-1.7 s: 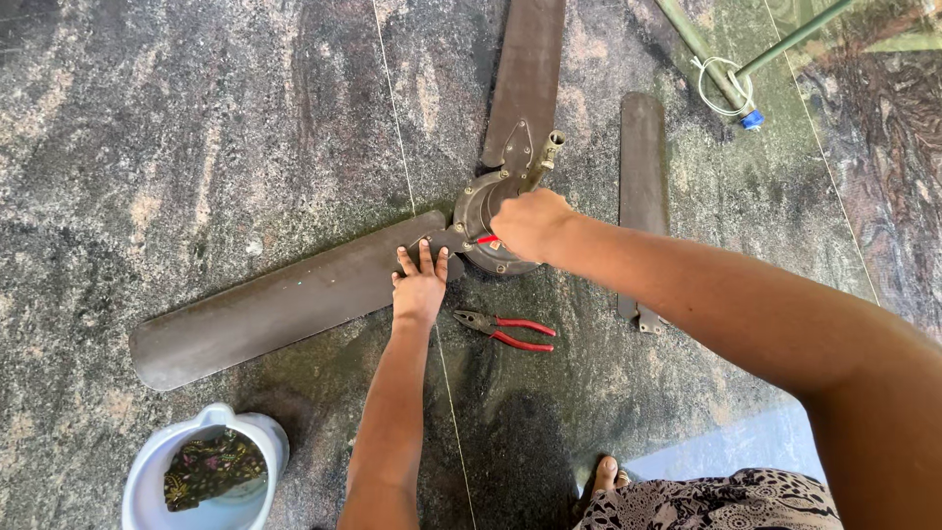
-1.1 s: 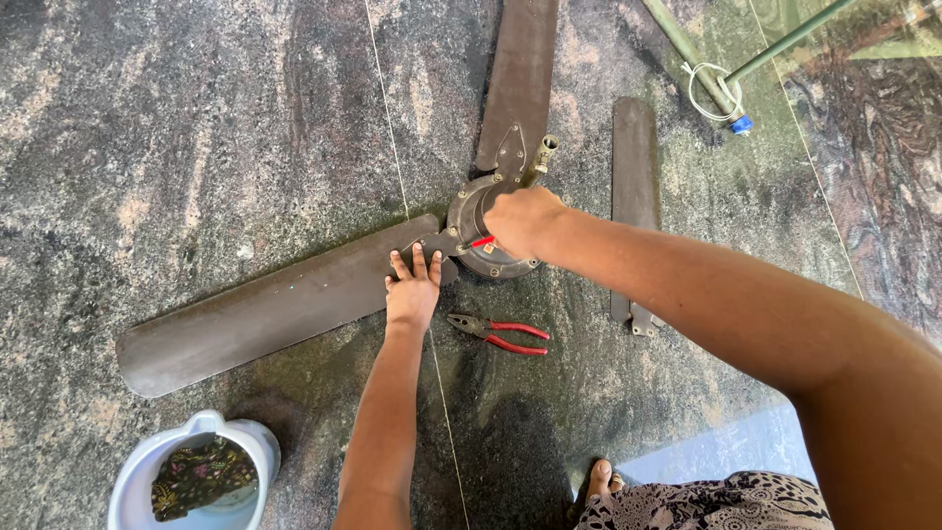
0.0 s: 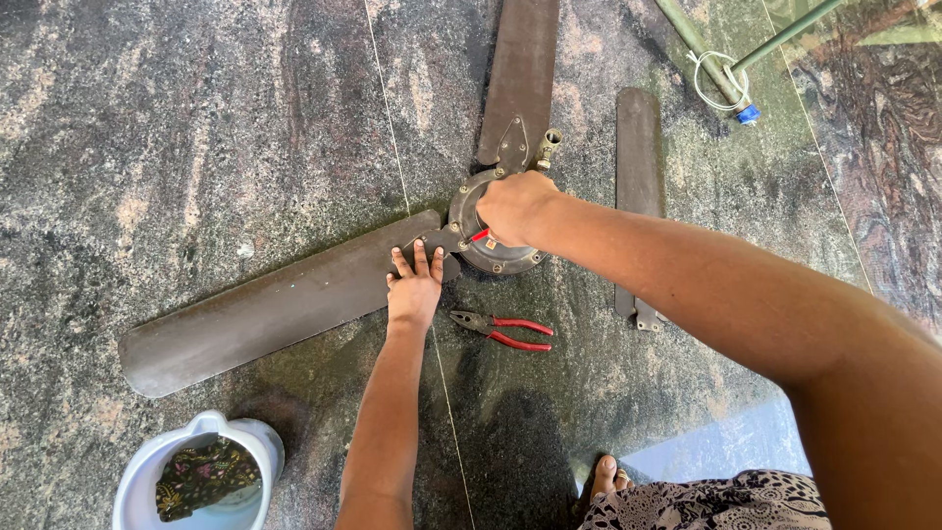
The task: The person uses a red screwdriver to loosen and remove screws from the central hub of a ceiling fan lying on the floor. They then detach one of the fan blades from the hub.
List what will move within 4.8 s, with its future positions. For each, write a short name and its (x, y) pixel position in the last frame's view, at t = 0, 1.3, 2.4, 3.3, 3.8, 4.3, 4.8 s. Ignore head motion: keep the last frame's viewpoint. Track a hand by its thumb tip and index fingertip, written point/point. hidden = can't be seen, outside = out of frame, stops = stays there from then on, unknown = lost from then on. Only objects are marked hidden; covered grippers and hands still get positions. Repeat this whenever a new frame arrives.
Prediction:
red screwdriver: (481, 234) hidden (478, 239) (482, 211) (481, 225) (490, 219) (497, 202)
left hand: (420, 291)/(439, 249) (421, 286)/(436, 252) (418, 287)/(436, 251) (428, 297)/(427, 248) (434, 280)/(411, 243) stops
right hand: (508, 228)/(514, 225) (488, 242)/(495, 242) (513, 236)/(513, 234) (480, 221)/(481, 194) (471, 216)/(495, 194) (517, 216)/(502, 205) (502, 208)/(493, 181)

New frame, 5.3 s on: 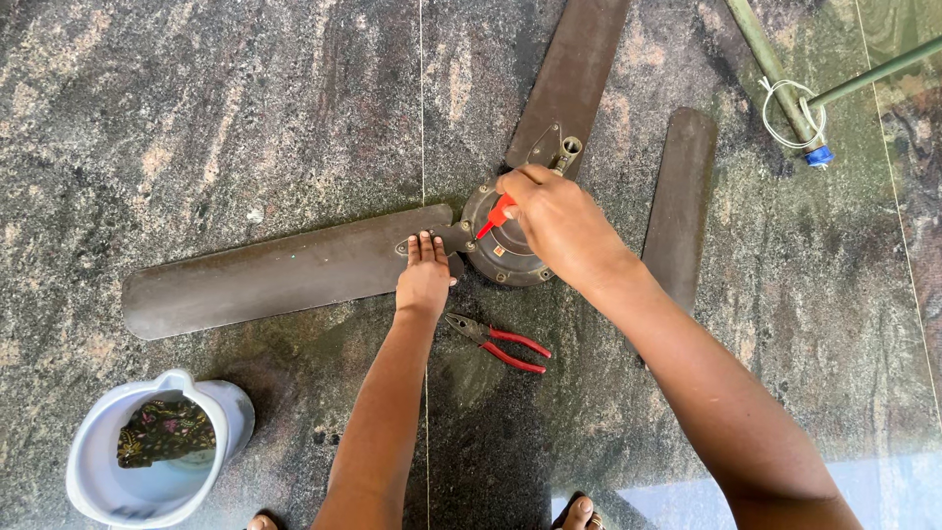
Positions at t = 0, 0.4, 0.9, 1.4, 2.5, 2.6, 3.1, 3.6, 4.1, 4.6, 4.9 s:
red screwdriver: (497, 215) (497, 221) (497, 222) (494, 229) (495, 228) (497, 228) (482, 244) (493, 232) (492, 235) (503, 218) (509, 205)
left hand: (452, 282)/(435, 239) (451, 277)/(434, 233) (446, 277)/(425, 223) (446, 278)/(424, 223) (445, 276)/(423, 223) (445, 276)/(423, 223) (444, 278)/(422, 224) (444, 278)/(422, 223) (445, 278)/(424, 224) (441, 278)/(429, 224) (467, 264)/(460, 245)
right hand: (505, 214)/(501, 187) (529, 218)/(493, 183) (513, 224)/(514, 207) (522, 222)/(514, 198) (519, 233)/(511, 202) (536, 242)/(505, 208) (497, 243)/(486, 210) (501, 244)/(488, 213) (512, 232)/(515, 224) (526, 217)/(524, 199) (531, 203)/(527, 186)

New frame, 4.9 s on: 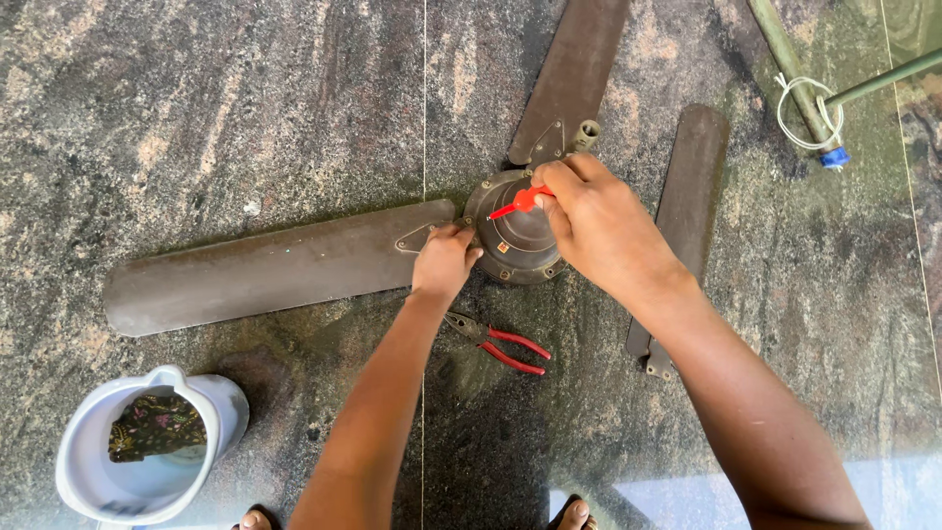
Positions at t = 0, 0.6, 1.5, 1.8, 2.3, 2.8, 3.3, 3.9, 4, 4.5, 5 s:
red screwdriver: (520, 202) (529, 191) hidden hidden (681, 332) (610, 300) (517, 208) stops
small metal screw: (475, 243) (471, 237) (618, 301) (623, 288) (629, 283) stops
left hand: (477, 257)/(470, 238) (464, 241)/(464, 234) (585, 302)/(592, 294) (590, 291)/(588, 281) (579, 306)/(578, 295) (477, 264)/(455, 226) (485, 280)/(475, 234) (491, 282)/(479, 235) stops
right hand: (543, 200)/(539, 182) (541, 184)/(561, 128) (606, 307)/(609, 296) (613, 290)/(614, 289) (646, 261)/(631, 235) (610, 320)/(625, 281) (515, 210)/(534, 187) (516, 202)/(530, 176) (516, 206)/(527, 177) stops

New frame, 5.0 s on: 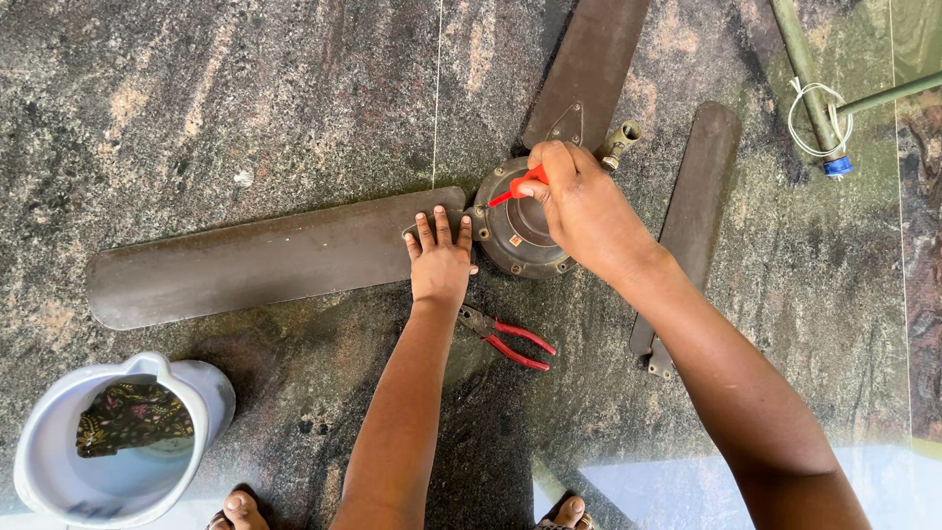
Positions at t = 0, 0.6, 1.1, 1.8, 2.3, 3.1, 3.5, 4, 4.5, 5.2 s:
red screwdriver: (520, 187) (518, 196) (506, 202) (518, 204) (515, 200) (515, 201) (506, 210) (495, 215) (503, 213) (504, 208)
right hand: (523, 185)/(535, 160) (531, 204)/(541, 185) (525, 209)/(557, 202) (553, 205)/(555, 201) (560, 203)/(556, 193) (543, 189)/(555, 185) (547, 209)/(547, 205) (538, 221)/(532, 209) (558, 214)/(541, 203) (567, 208)/(549, 197)

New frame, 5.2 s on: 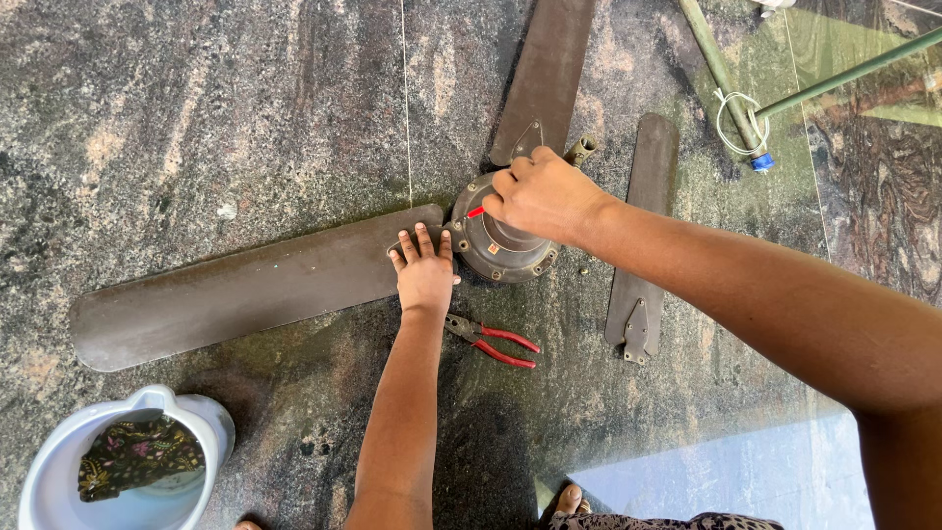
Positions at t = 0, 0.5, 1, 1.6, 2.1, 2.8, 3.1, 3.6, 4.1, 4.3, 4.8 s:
right hand: (532, 206)/(515, 198) (511, 229)/(508, 218) (492, 197)/(495, 189) (508, 198)/(518, 186) (501, 210)/(509, 192) (464, 202)/(454, 197) (486, 184)/(476, 164) (493, 207)/(485, 192) (493, 206)/(501, 194) (491, 198)/(497, 201) (504, 217)/(506, 219)

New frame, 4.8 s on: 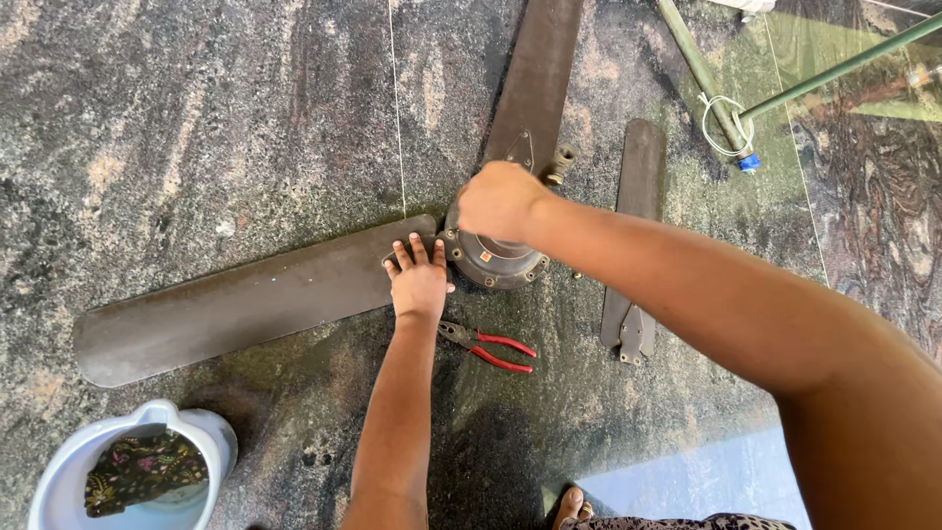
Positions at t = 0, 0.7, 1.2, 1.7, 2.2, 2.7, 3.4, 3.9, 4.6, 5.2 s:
right hand: (495, 221)/(497, 223) (520, 218)/(515, 204) (504, 227)/(506, 211) (482, 222)/(477, 204) (482, 211)/(513, 214) (494, 245)/(484, 228) (471, 211)/(493, 209) (499, 213)/(478, 195) (498, 226)/(497, 220) (500, 219)/(480, 191)

